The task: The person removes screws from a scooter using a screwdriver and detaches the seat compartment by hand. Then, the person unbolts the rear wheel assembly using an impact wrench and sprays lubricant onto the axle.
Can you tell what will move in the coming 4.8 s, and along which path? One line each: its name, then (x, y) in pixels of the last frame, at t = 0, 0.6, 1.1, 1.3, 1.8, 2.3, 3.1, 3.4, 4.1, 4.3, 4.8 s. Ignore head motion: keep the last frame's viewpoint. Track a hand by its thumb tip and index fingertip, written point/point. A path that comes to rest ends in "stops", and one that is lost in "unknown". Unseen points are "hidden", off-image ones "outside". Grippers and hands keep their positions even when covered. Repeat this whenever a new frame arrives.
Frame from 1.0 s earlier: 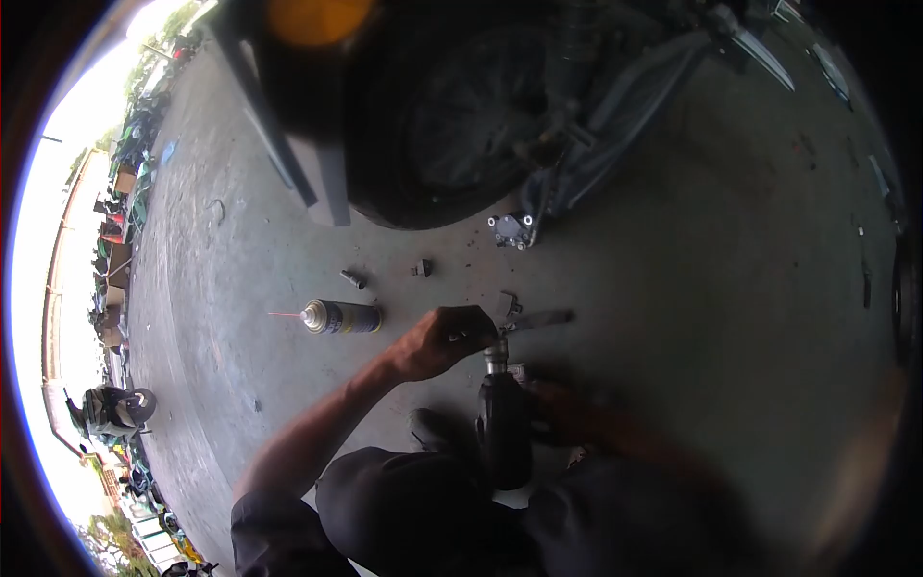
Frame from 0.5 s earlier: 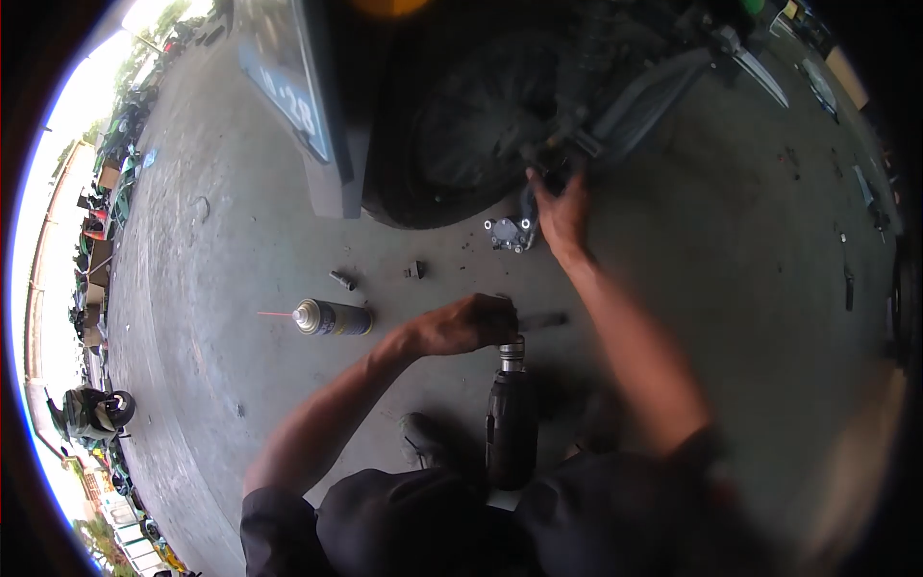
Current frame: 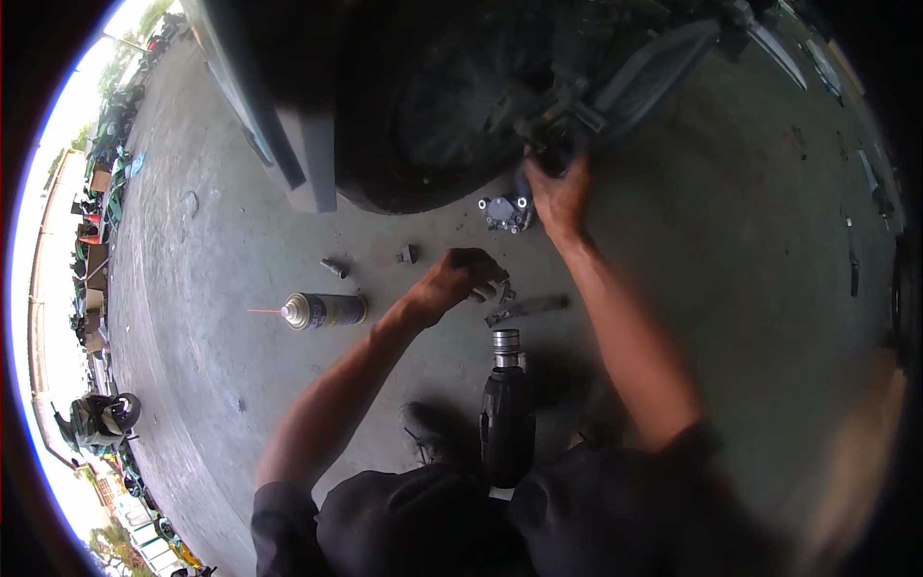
blue lubricant spray can with red straw: (323, 310) (323, 310) (323, 310) (323, 310) (323, 310) (323, 310) (323, 310) (323, 310) (306, 318) (301, 305) (237, 224)
metal bracket with long flat arm: (522, 306) (522, 306) (533, 299) (515, 294) (529, 277) (591, 315) (703, 282) (796, 294) hidden hidden hidden
small metal axle adjuster clamp: (551, 150) (590, 281) (626, 267) (628, 272) (625, 275) stops
left hand: (491, 268)/(501, 276) (550, 274)/(546, 273) (520, 314)/(521, 285) (494, 314)/(503, 292) (528, 297)/(529, 281) (416, 267)/(423, 247) (509, 274)/(516, 235) (441, 301)/(446, 278) (326, 331)/(291, 307) (310, 307)/(284, 284) (246, 223)/(232, 216)
right hand: (525, 151)/(567, 116) (586, 284)/(591, 260) (619, 286)/(627, 249) (613, 289)/(619, 262) (577, 303)/(583, 281) (574, 311)/(561, 310) (693, 273)/(685, 265) (787, 297)/(790, 282) (534, 307)/(513, 311) (511, 215)/(510, 223) (470, 352)/(539, 318)

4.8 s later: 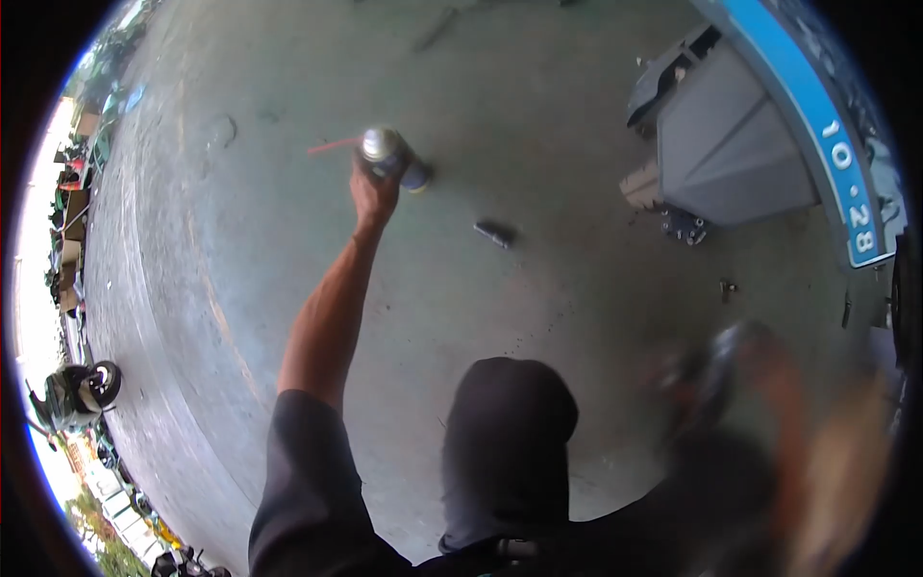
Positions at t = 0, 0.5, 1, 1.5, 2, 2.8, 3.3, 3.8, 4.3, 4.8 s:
blue lubricant spray can with red straw: (392, 157) (384, 151) (442, 18) outside (524, 25) (519, 32) (524, 35) (531, 40) (597, 74) (598, 72)
black cordless impact wrench: (707, 382) (703, 385) (699, 387) (684, 406) (666, 382) (623, 330) (624, 326) stops
left hand: (411, 159)/(377, 144) (410, 157)/(373, 140) (458, 35)/(430, 15) (469, 9)/outside (511, 44)/(514, 23) (510, 83)/(500, 44) (523, 43)/(533, 5) (546, 44)/(544, 8) (614, 79)/(622, 44) (617, 75)/(623, 41)
right hand: (749, 349)/(755, 327) (711, 380)/(732, 353) (695, 387)/(730, 360) (697, 404)/(705, 393) (730, 435)/(744, 432) (628, 278)/(667, 282) (636, 285)/(668, 290) (638, 273)/(664, 282) stops

